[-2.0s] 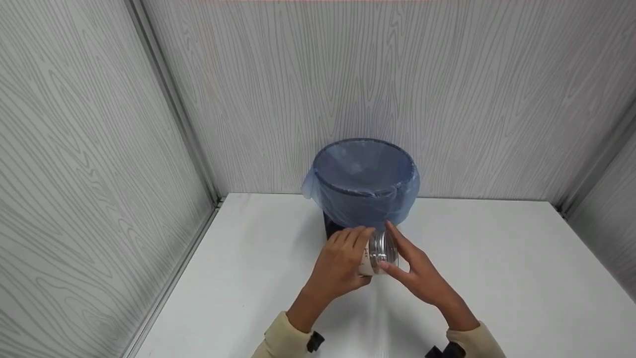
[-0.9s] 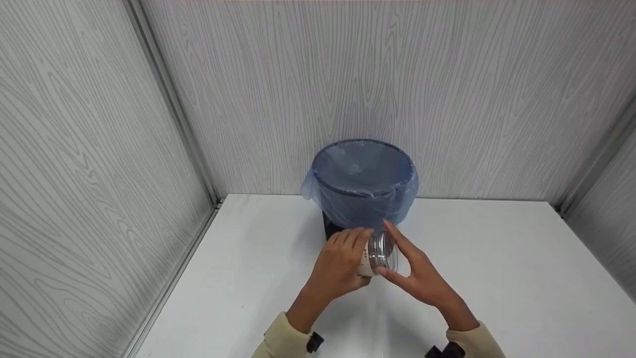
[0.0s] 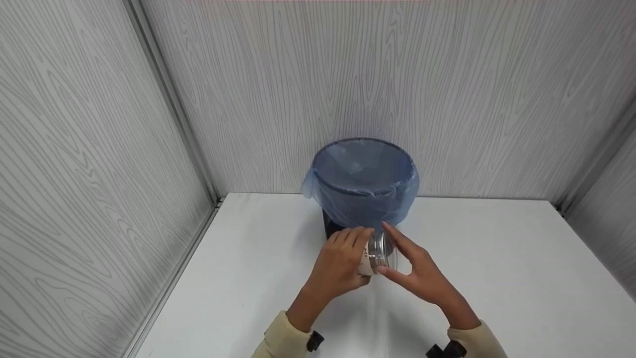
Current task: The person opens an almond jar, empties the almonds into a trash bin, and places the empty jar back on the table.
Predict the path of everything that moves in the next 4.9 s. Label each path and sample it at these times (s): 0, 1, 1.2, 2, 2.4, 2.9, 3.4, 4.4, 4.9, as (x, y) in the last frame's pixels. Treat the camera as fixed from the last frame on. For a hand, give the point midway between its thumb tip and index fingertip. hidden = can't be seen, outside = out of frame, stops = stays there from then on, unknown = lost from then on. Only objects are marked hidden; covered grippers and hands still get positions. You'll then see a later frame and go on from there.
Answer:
clear almond jar with label: hidden (367, 254) (367, 253) (361, 260) (359, 261) stops
clear round jar lid: (390, 251) (389, 252) (389, 250) (382, 258) (382, 259) (382, 259) (386, 261) (398, 274) (398, 279)
right hand: (377, 241) (376, 244) (376, 243) (368, 251) (369, 253) (373, 254) (377, 256) (387, 265) (389, 271)

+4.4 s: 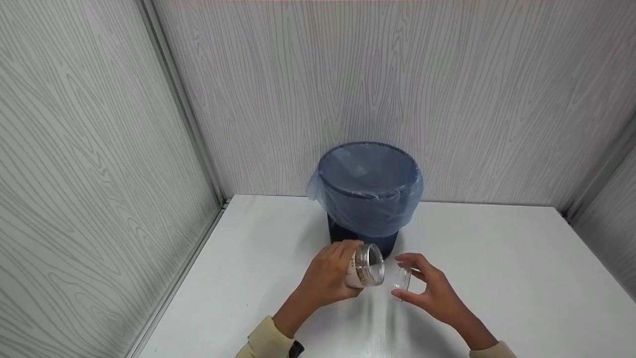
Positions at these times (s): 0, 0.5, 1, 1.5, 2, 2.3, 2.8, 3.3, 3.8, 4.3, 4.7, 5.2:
clear round jar lid: (401, 277) (402, 282) (400, 285) (398, 290) (397, 295) (397, 295) (399, 300) stops
right hand: (390, 268) (392, 274) (388, 277) (386, 282) (385, 286) (386, 288) (388, 288) (390, 294) (391, 296) stops

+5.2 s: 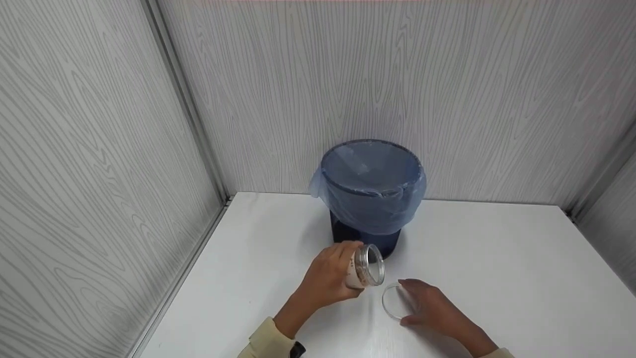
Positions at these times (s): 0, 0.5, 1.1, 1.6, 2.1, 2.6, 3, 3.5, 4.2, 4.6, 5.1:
right hand: (395, 295) (396, 296) (400, 269) (408, 246) (414, 226) (422, 193) (419, 177) (412, 160) (403, 151) stops

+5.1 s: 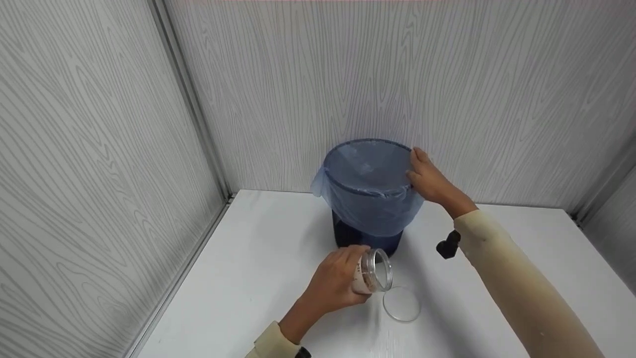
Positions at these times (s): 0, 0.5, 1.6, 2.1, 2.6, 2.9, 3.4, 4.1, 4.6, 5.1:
clear almond jar with label: (364, 271) (362, 271) (357, 266) (359, 266) (357, 264) (356, 260) (352, 251) (348, 232) (343, 223) (341, 211)
left hand: (365, 267) (364, 267) (358, 260) (360, 261) (359, 259) (358, 254) (353, 245) (349, 226) (345, 215) (343, 205)

